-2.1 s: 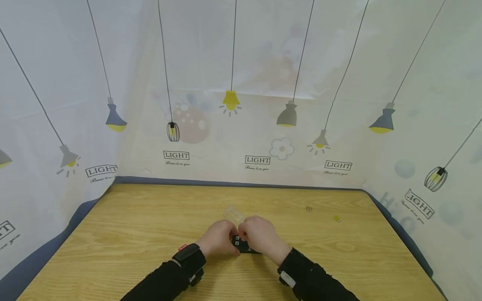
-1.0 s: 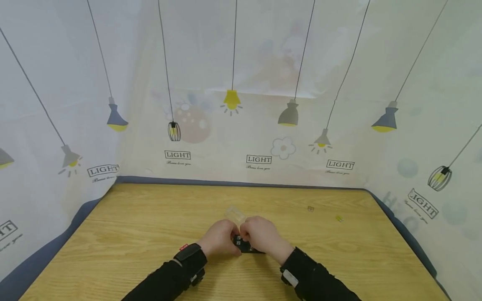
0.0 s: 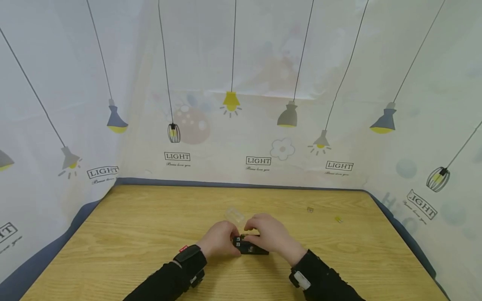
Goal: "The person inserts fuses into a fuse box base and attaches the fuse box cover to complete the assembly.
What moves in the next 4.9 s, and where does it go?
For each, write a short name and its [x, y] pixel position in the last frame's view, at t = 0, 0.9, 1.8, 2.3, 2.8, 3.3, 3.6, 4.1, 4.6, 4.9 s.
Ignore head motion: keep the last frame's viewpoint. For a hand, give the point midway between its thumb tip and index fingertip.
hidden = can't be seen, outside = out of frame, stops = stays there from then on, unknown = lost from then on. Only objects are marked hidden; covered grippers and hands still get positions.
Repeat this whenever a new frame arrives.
right hand: [246, 231] [264, 226] [305, 217] [324, 211] [330, 212] [333, 213] [333, 214] [333, 214] [334, 216] [336, 218]

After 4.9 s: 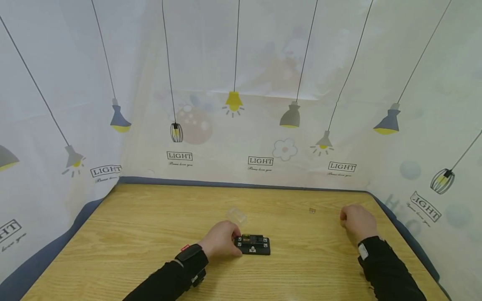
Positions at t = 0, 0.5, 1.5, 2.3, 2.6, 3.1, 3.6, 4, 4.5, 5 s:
yellow blade fuse: hidden [339, 223] [313, 218] [290, 225] [282, 226] [271, 229] [264, 232] [260, 234] stops
right hand: [338, 219] [335, 217] [310, 213] [288, 220] [281, 221] [271, 224] [263, 227] [260, 228] stops

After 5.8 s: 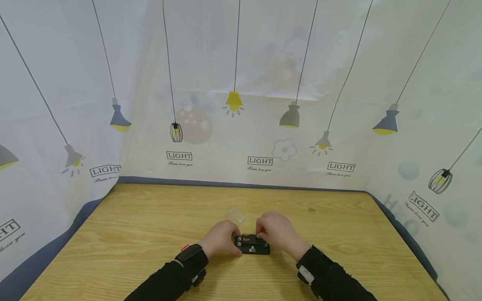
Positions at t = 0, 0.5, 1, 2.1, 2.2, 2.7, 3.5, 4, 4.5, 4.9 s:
right hand: [257, 231] [257, 231] [257, 231] [258, 231] [258, 231] [257, 231] [264, 223] [280, 216] [295, 210] [304, 206]

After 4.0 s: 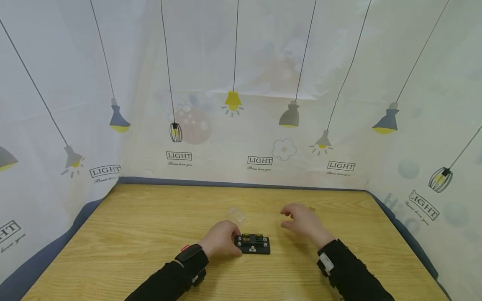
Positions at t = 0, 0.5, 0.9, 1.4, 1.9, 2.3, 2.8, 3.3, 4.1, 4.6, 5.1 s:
right hand: [280, 216] [295, 210] [304, 206] [308, 204] stops

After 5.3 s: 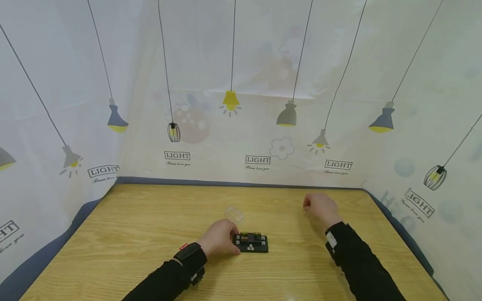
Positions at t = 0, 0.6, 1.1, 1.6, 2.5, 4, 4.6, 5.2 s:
orange-brown blade fuse: [305, 210] [297, 211] [289, 217] [280, 223] [264, 232] [257, 238] stops
right hand: [302, 206] [295, 207] [287, 212] [278, 218] [263, 226] [256, 233] stops

